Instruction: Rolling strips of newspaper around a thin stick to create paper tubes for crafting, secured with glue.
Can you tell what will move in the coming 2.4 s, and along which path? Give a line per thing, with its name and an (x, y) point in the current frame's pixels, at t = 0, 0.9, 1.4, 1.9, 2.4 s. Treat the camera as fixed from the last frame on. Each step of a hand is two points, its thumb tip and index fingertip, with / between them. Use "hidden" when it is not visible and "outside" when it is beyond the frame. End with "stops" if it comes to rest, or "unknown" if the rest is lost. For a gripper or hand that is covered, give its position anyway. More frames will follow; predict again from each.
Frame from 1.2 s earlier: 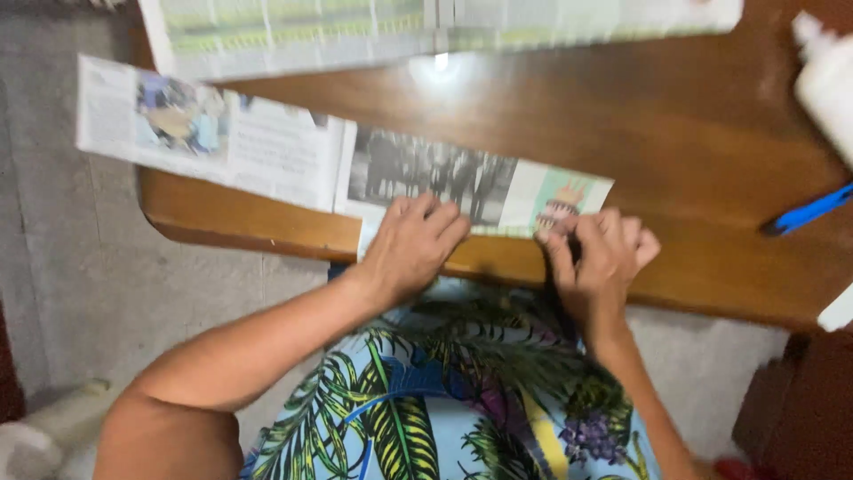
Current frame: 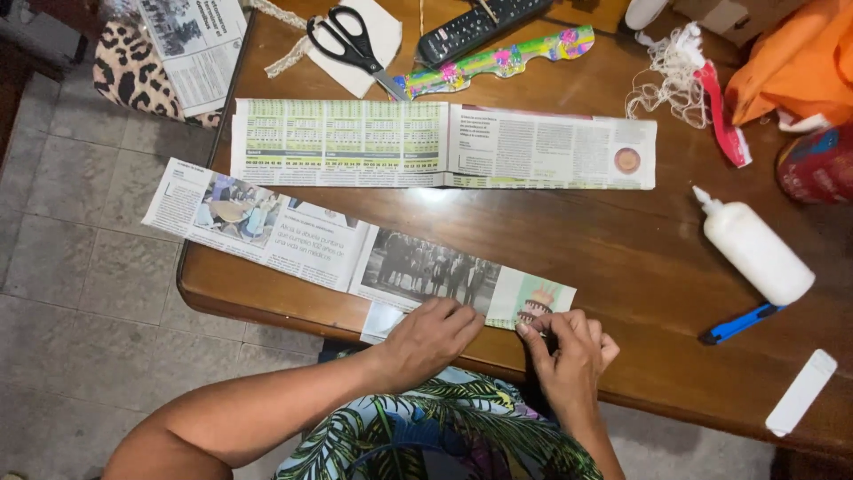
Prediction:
thin wooden stick: hidden (541, 327) (553, 325) stops
left hand: (449, 327)/(478, 317) (472, 325)/(489, 317) (478, 322)/(494, 311) (478, 328)/(503, 312) (481, 342)/(500, 301)
right hand: (521, 330)/(531, 330) (516, 314)/(542, 331) (494, 339)/(506, 315) (492, 347)/(506, 319) (478, 350)/(497, 318)

